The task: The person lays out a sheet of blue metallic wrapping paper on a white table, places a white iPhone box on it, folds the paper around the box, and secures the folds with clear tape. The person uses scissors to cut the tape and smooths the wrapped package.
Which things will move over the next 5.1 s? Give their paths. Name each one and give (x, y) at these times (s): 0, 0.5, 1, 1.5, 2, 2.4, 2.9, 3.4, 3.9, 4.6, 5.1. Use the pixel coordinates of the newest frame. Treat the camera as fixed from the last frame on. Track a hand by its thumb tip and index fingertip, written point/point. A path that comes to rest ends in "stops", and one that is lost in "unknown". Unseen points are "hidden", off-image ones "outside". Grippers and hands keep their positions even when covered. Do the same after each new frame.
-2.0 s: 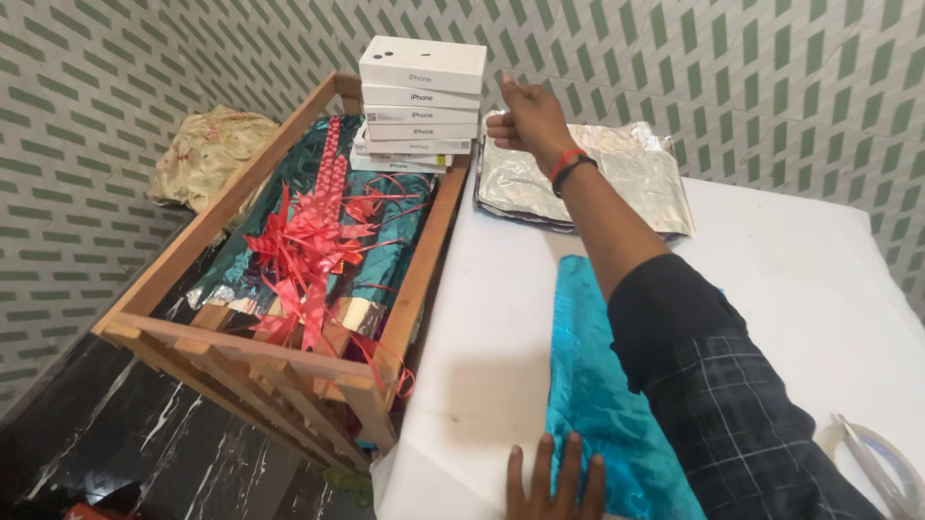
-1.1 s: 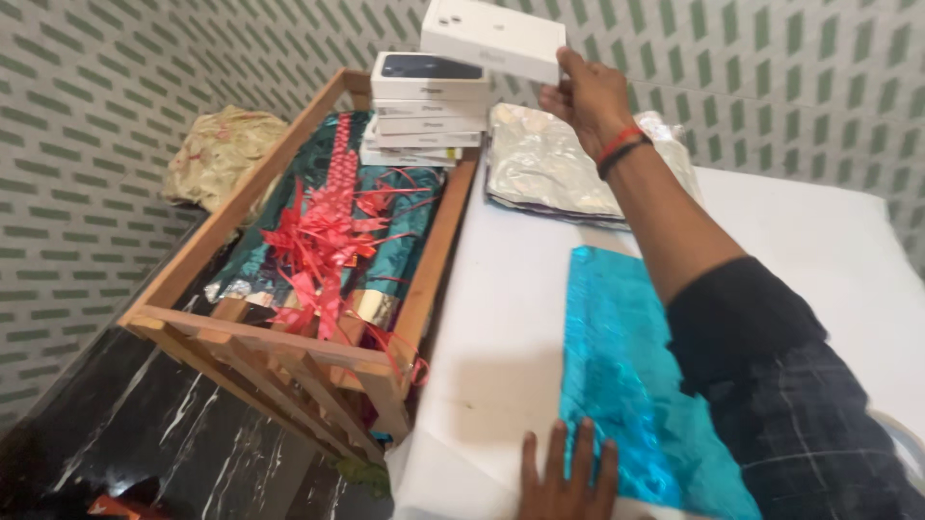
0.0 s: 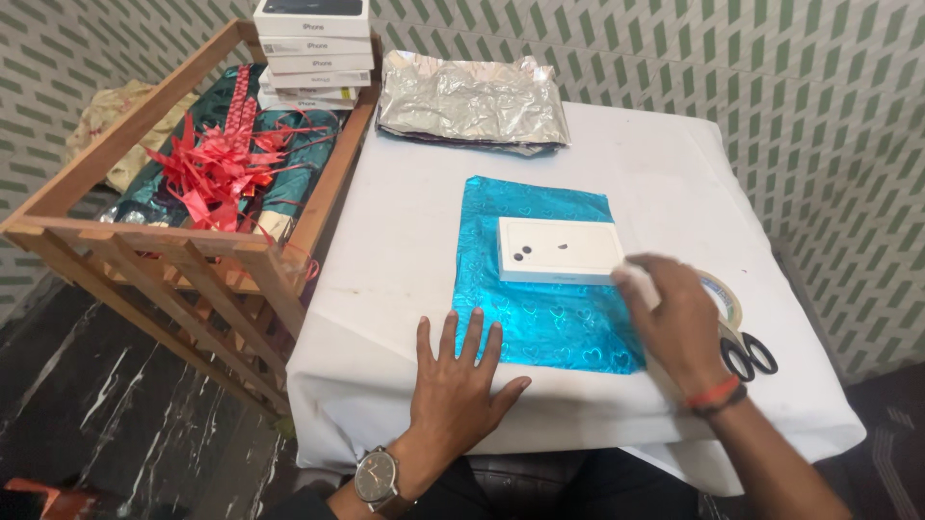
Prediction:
white iPhone box: (561, 250) (561, 250) (562, 253) (552, 252) (546, 264) (548, 271) (551, 281) stops
blue metallic wrapping paper: (545, 274) (545, 274) (545, 274) (545, 274) (545, 274) (545, 274) (545, 274) (545, 274) (545, 274) (539, 292) (540, 292)
left hand: (525, 381)/(494, 325) (532, 295)/(512, 250) (558, 296)/(546, 224) (543, 290)/(545, 225) (537, 304)/(543, 228) (538, 315)/(544, 237) (543, 325)/(547, 244) (554, 320)/(544, 247) stops
right hand: (620, 278)/(632, 265) (562, 390)/(579, 340) (565, 388)/(577, 340) (567, 380)/(578, 341) (569, 378)/(578, 342) (561, 399)/(570, 352) (568, 392)/(562, 370) (588, 384)/(572, 359) (582, 383)/(573, 366) (578, 383)/(570, 367) (572, 378)/(571, 369)

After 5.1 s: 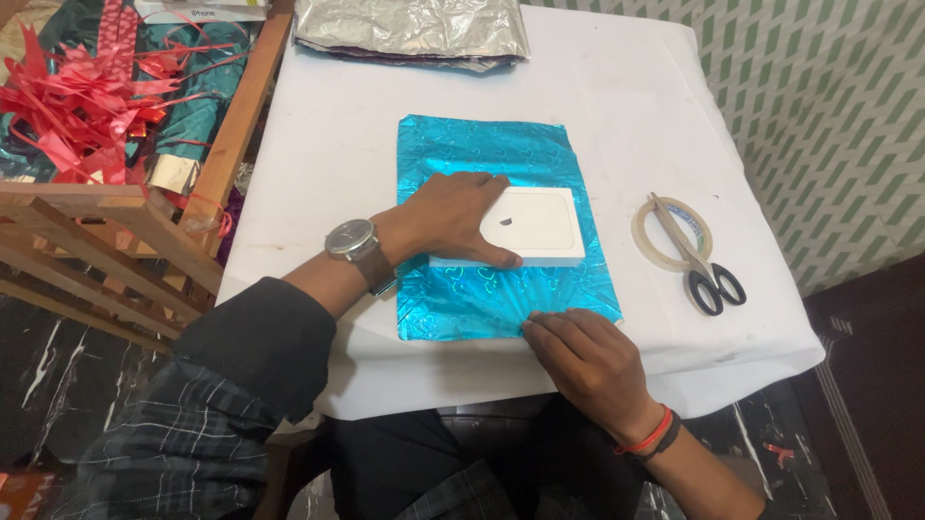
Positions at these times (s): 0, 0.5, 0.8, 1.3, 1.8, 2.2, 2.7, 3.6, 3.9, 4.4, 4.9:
blue metallic wrapping paper: (500, 231) (501, 231) (499, 229) (496, 223) (493, 202) (492, 206) (485, 213) (484, 213) (485, 212) (500, 213) (498, 214)
left hand: (511, 265)/(500, 189) (512, 265)/(499, 188) (522, 253)/(504, 185) (521, 255)/(501, 183) (508, 216)/(505, 196) (502, 223)/(502, 200) (426, 301)/(423, 237) (527, 347)/(506, 269) (534, 348)/(508, 269) (538, 346)/(512, 268) (537, 337)/(516, 267)
right hand: (531, 334)/(528, 326) (533, 337)/(529, 323) (536, 332)/(531, 317) (553, 309)/(542, 294) (538, 215)/(535, 211) (523, 227)/(524, 219) (523, 236)/(517, 217) (527, 241)/(521, 211) (558, 279)/(546, 219) (618, 229)/(618, 211) (591, 250)/(594, 216)

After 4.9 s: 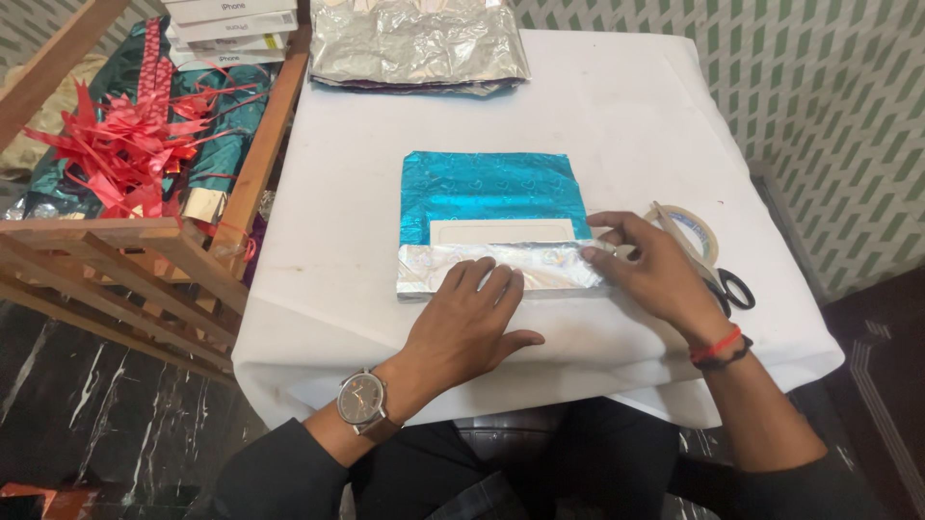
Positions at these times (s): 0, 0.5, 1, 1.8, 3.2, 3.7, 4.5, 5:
left hand: (539, 341)/(515, 275) (531, 322)/(516, 275) (548, 239)/(524, 211) (548, 233)/(516, 221) (526, 218)/(513, 221) stops
right hand: (589, 256)/(591, 224) (564, 277)/(567, 256) (533, 300)/(539, 284) (599, 226)/(593, 211) (534, 268)/(542, 223) (536, 216)/(556, 172) (534, 213)/(549, 175) (543, 192)/(564, 154)

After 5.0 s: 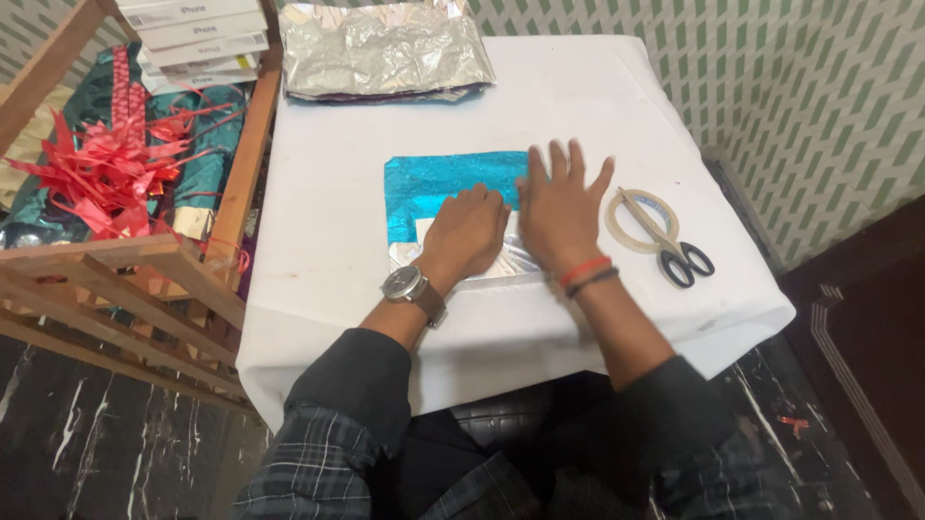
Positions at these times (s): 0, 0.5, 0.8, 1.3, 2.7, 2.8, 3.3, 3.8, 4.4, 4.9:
left hand: (507, 208)/(495, 211) (509, 208)/(495, 214) (508, 206)/(496, 212) (522, 214)/(493, 220) (505, 204)/(478, 196) (532, 209)/(509, 201) (481, 202)/(462, 210) stops
right hand: (519, 184)/(535, 148) (529, 172)/(546, 148) (507, 279)/(515, 244) (514, 285)/(525, 229) (528, 281)/(526, 226) (530, 280)/(528, 226) (532, 279)/(527, 227) (455, 334)/(471, 257) (543, 265)/(572, 198) (494, 298)/(502, 234)

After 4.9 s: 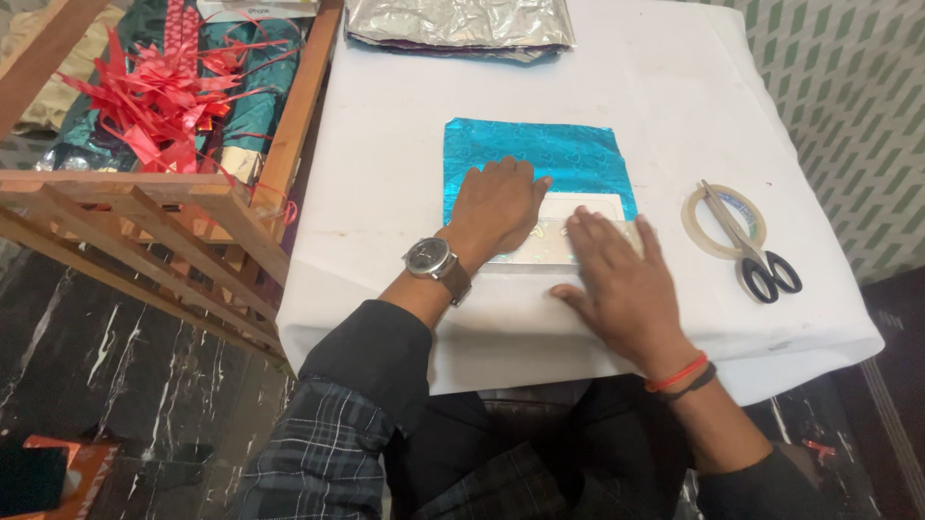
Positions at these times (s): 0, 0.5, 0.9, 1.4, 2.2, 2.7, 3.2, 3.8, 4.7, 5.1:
roll of clear tape: (724, 221) (724, 221) (724, 221) (724, 221) (724, 221) (724, 221) (724, 221) (724, 221) (721, 219) (704, 167)
black-handled scissors: (752, 250) (752, 250) (752, 250) (752, 250) (752, 250) (752, 250) (752, 250) (752, 250) (765, 233) (784, 200)
left hand: (546, 183)/(523, 193) (550, 179)/(526, 188) (548, 181)/(525, 192) (548, 180)/(524, 191) (560, 155)/(528, 157) (582, 163)/(561, 164) (575, 240)/(568, 228) (584, 169)/(578, 152) (598, 166)/(586, 132) (605, 167)/(596, 124)
right hand: (552, 286)/(570, 218) (597, 243)/(639, 176) (559, 280)/(572, 216) (584, 277)/(606, 225) (570, 278)/(586, 224) (574, 282)/(592, 226) (569, 286)/(588, 221) (571, 286)/(592, 222) (724, 202)/(746, 194) (731, 167)/(740, 157)

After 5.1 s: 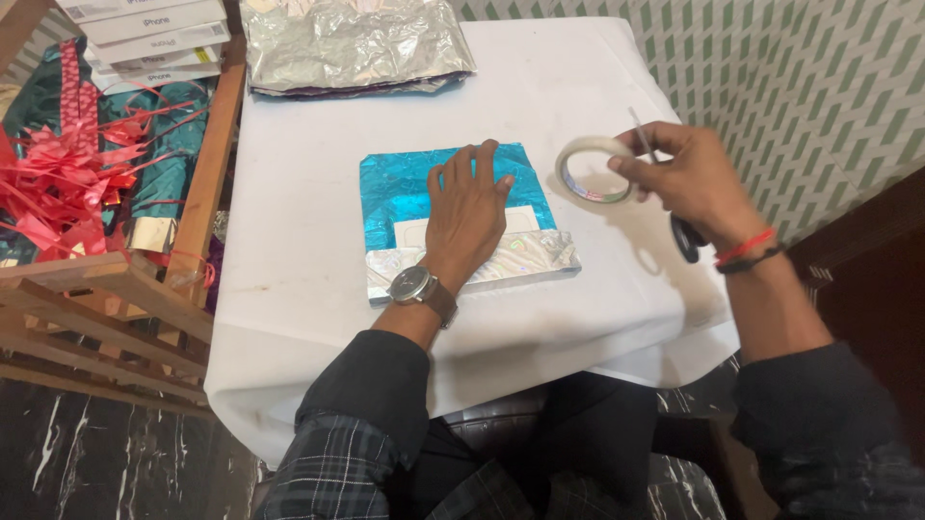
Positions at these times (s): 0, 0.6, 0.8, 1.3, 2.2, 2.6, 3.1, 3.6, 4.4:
roll of clear tape: (596, 170) (551, 167) (550, 167) (563, 198) (558, 219) (554, 219) (557, 219) (557, 215) (550, 211)
black-handled scissors: (668, 191) (582, 223) (580, 221) (607, 250) (664, 209) (638, 192) (637, 189) (615, 212) (554, 218)
left hand: (508, 182)/(491, 143) (511, 181)/(503, 153) (506, 178)/(503, 165) (498, 181)/(500, 173) stops
right hand: (617, 167)/(625, 156) (546, 205)/(562, 185) (543, 209)/(560, 190) (566, 235)/(580, 212) (655, 197)/(646, 191) (700, 171)/(674, 161) (642, 215)/(653, 168) (692, 161)/(598, 162) (583, 178)/(541, 174)

